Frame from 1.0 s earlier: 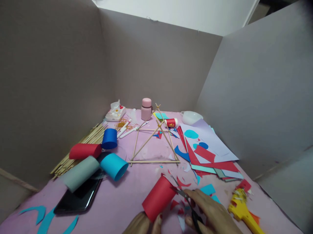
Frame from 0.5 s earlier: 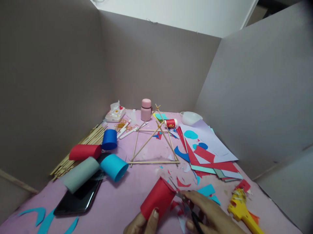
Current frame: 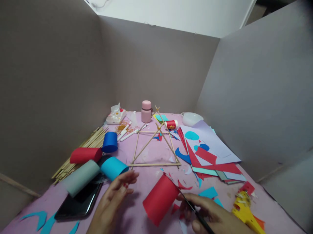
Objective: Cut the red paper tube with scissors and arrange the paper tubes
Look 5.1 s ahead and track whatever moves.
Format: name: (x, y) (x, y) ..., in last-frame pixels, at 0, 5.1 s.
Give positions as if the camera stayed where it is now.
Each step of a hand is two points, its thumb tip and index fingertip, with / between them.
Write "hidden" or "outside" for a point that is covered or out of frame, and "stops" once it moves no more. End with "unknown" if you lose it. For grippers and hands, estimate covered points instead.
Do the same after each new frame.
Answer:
black-handled scissors: (192, 207) (180, 205)
right hand: (191, 229)/(179, 200) (181, 224)/(173, 207)

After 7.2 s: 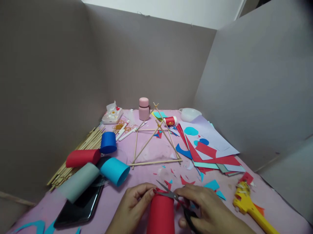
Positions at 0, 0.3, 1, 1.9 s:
red paper tube with capped end: (161, 213) (161, 209) (163, 207) (176, 190)
black-handled scissors: (180, 201) (181, 200) (180, 202) (198, 180)
left hand: (157, 190)/(162, 196) (157, 188)/(163, 193) (155, 184)/(159, 187) (162, 191)/(164, 180)
right hand: (181, 227)/(172, 198) (180, 224)/(173, 202) (174, 229)/(168, 199) (185, 182)/(187, 175)

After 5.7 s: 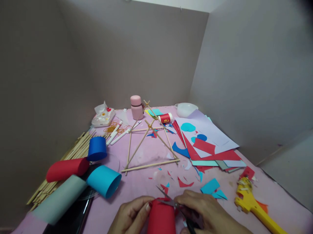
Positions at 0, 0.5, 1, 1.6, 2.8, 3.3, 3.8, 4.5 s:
red paper tube with capped end: hidden hidden (163, 218) (163, 219) hidden hidden (148, 178) (148, 178)
black-handled scissors: (182, 209) (183, 212) (182, 196) (183, 200) (182, 186) (185, 180) (187, 177) (203, 168)
right hand: outside/(172, 210) outside/(187, 230) (180, 220)/(169, 193) outside/(167, 190) (180, 203)/(174, 179) (182, 191)/(178, 171) (193, 187)/(187, 165) (201, 179)/(203, 159)

